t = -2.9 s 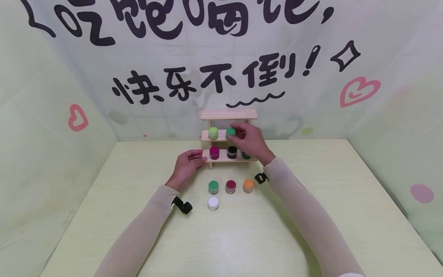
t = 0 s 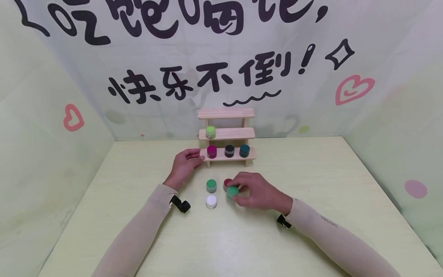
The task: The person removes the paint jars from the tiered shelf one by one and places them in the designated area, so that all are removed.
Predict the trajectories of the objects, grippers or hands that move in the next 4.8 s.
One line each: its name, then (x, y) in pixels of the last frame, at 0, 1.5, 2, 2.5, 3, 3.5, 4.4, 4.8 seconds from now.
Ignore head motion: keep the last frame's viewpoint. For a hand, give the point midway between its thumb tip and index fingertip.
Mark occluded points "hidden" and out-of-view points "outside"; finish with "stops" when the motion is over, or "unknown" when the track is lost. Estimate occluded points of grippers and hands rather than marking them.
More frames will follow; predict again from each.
green paint jar: (233, 192) (230, 202) stops
right hand: (231, 193) (228, 194) (224, 176) (223, 161) (221, 151) (222, 137) (210, 130) (212, 134)

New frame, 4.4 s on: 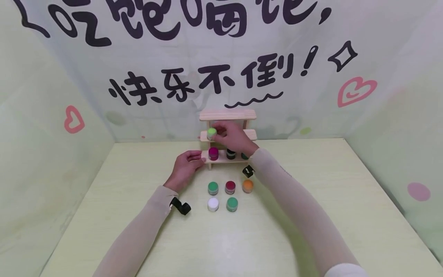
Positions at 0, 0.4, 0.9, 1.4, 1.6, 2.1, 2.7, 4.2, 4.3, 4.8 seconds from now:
lime green paint jar: (212, 134) (215, 136) (226, 142) (232, 150) (235, 154) (240, 167) (245, 187) (251, 204) stops
right hand: (212, 132) (214, 136) (224, 143) (231, 151) (234, 154) (238, 168) (245, 188) (252, 205) (252, 202) (248, 184)

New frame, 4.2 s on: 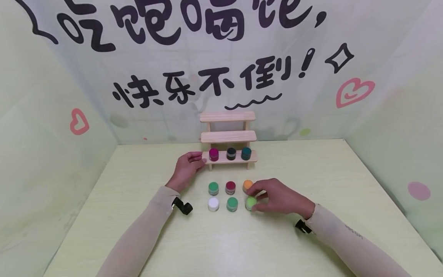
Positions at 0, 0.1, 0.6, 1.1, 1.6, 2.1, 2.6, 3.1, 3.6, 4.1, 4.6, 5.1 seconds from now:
dark teal paint jar: (246, 154) (246, 154) (246, 154) (246, 154) (245, 153) (246, 154) (246, 155) (242, 160) (233, 168) (222, 182) (217, 194) (214, 211)
right hand: (251, 204) (251, 201) (247, 183) (247, 162) (246, 151) (244, 153) (244, 154) (241, 160) (231, 170) (220, 184) (216, 197) (212, 213)

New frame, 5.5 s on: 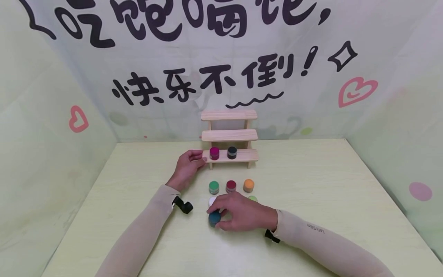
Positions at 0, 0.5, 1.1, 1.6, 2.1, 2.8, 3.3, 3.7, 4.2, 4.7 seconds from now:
right hand: (213, 222) (213, 226) (214, 219) (215, 198) (221, 174) (228, 154) (229, 153) (230, 152) (231, 155) (231, 161)

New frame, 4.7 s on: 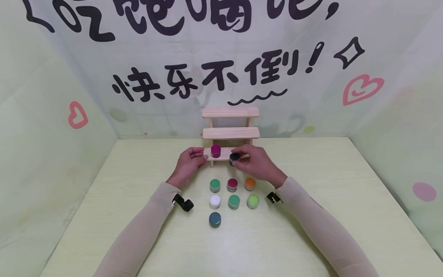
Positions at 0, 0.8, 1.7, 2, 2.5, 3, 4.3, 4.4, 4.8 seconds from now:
black paint jar: (235, 158) (234, 169) (236, 187) (237, 192) (235, 204) (237, 211) (236, 219) stops
right hand: (233, 160) (232, 171) (235, 189) (236, 194) (234, 206) (236, 216) (235, 218) (234, 216) (230, 197)

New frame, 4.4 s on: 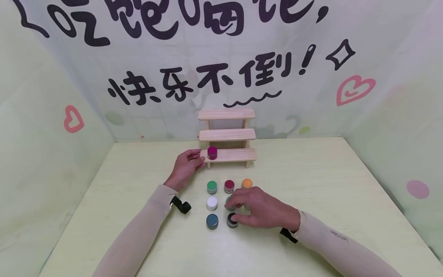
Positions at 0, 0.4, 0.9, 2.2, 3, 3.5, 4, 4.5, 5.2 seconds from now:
magenta paint jar: (212, 153) (212, 153) (212, 153) (212, 153) (215, 153) (222, 156) (226, 159) (230, 168) (238, 181)
right hand: (231, 217) (226, 198) (219, 181) (213, 153) (213, 153) (220, 158) (225, 160) (230, 169) (238, 182)

